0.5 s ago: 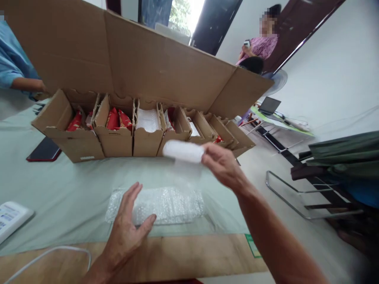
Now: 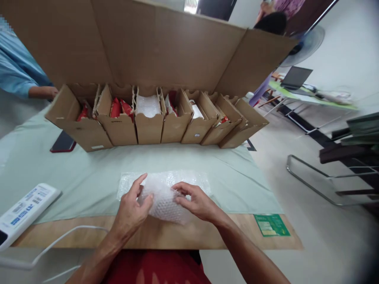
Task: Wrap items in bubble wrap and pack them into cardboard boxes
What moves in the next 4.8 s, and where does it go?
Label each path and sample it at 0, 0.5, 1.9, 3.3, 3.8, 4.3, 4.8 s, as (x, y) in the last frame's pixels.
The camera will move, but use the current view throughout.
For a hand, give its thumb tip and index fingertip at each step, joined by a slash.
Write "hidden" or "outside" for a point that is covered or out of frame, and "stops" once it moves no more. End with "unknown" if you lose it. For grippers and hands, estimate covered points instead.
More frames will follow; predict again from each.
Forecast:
clear bubble wrap piece: (164, 199) (160, 172) (160, 172) hidden hidden hidden hidden
clear bubble wrap piece: hidden hidden hidden (158, 211) (162, 193) (172, 183) hidden
left hand: (148, 191)/(144, 174) (156, 192)/(163, 181) (152, 199)/(161, 189) (153, 203)/(143, 174) (142, 192)/(141, 180) (153, 196)/(158, 185) (159, 195)/(159, 183)
right hand: (175, 199)/(170, 189) (161, 110)/(158, 109) (126, 115)/(125, 116) (163, 200)/(159, 192) (178, 173)/(177, 169) (133, 123)/(129, 124) (89, 122)/(89, 125)

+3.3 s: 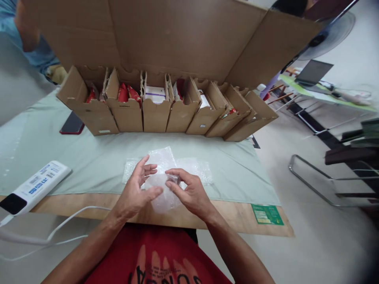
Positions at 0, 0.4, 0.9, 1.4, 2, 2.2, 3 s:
clear bubble wrap piece: (163, 192) (167, 177) (176, 170) hidden hidden hidden hidden
large folded bubble wrap sheet: hidden hidden hidden hidden (161, 161) (168, 170) (178, 180)
left hand: (160, 183)/(150, 158) (148, 175)/(147, 164) (157, 181)/(163, 171) (163, 180)/(164, 169) (153, 181)/(142, 161) (164, 176)/(162, 167) (150, 181)/(151, 178)
right hand: (169, 182)/(165, 174) (184, 159)/(182, 155) (145, 105)/(140, 107) (98, 106)/(98, 109) (175, 149)/(176, 155) (192, 168)/(188, 155) (195, 167)/(194, 171)

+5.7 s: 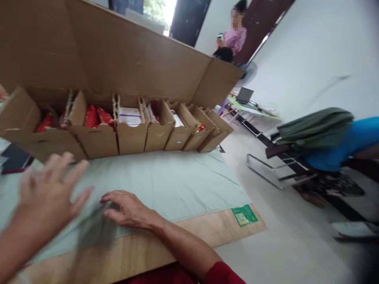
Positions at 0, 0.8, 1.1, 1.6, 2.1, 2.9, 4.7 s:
cardboard box with Super Meal carton: (217, 131) (217, 131) (217, 131) (217, 131) (217, 131) (224, 143) (154, 148)
left hand: (104, 192)/(107, 167) (166, 167)/(165, 153) (184, 136)/(186, 126) (177, 132)/(177, 132) (176, 134)/(177, 135) (205, 186)/(212, 173) unknown
right hand: (104, 216)/(98, 206) (194, 149)/(195, 143) (209, 138)/(210, 127) (203, 135)/(201, 134) (202, 137)/(200, 132) (231, 149)/(225, 150) (179, 170)/(177, 169)

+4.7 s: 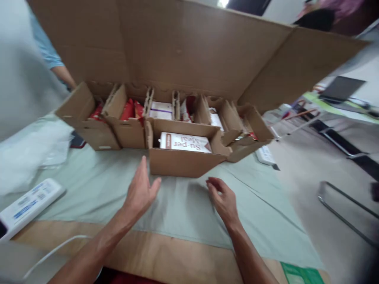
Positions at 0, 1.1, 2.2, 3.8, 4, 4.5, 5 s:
large folded bubble wrap sheet: (27, 154) (27, 154) (182, 218) (158, 209) (167, 210) (169, 209) (186, 233)
right hand: (207, 182)/(205, 179) outside (221, 247)/(217, 245) (206, 218)/(202, 212) (201, 220)/(195, 219) (196, 219)/(192, 221) (208, 210)/(204, 216)

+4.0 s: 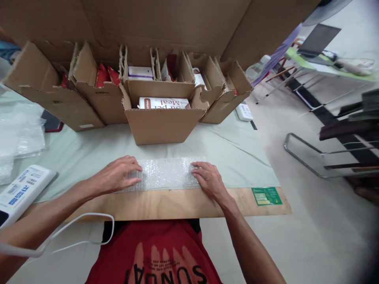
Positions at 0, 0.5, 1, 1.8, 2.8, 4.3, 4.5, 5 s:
large folded bubble wrap sheet: (166, 173) (168, 172) (184, 184) (169, 179) (165, 175) (165, 163) (165, 163) (161, 174)
left hand: (140, 176)/(142, 173) (146, 180)/(151, 172) (152, 168)/(157, 164) (137, 166)/(141, 152) (132, 154)/(132, 145) (129, 166)/(129, 164) (126, 166)/(121, 151) (115, 162)/(120, 148)
right hand: (195, 173)/(190, 174) (192, 172)/(188, 175) (200, 159)/(198, 165) (203, 154)/(200, 147) (205, 164)/(209, 154) (207, 161)/(206, 157) (204, 158)/(209, 152) (200, 179)/(201, 173)

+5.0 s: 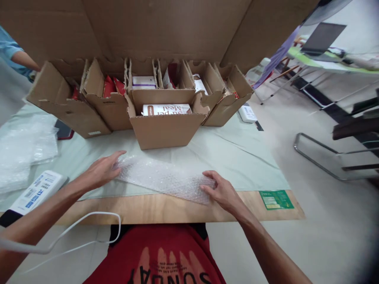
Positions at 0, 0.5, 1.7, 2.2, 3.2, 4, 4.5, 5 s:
large folded bubble wrap sheet: (164, 178) (158, 182) (126, 162) (122, 163) (125, 164) (134, 169) (125, 170) (148, 178)
left hand: (120, 167)/(124, 153) (112, 169)/(116, 152) (121, 177)/(121, 163) (116, 188)/(123, 182) (115, 179)/(121, 169) (126, 169)/(127, 164) (124, 170)/(125, 167) (133, 167)/(138, 159)
right hand: (203, 182)/(204, 177) (193, 188)/(193, 189) (136, 182)/(137, 161) (132, 176)/(128, 174) (134, 186)/(127, 181) (142, 185)/(135, 176) (132, 180)/(132, 168) (161, 169)/(155, 169)

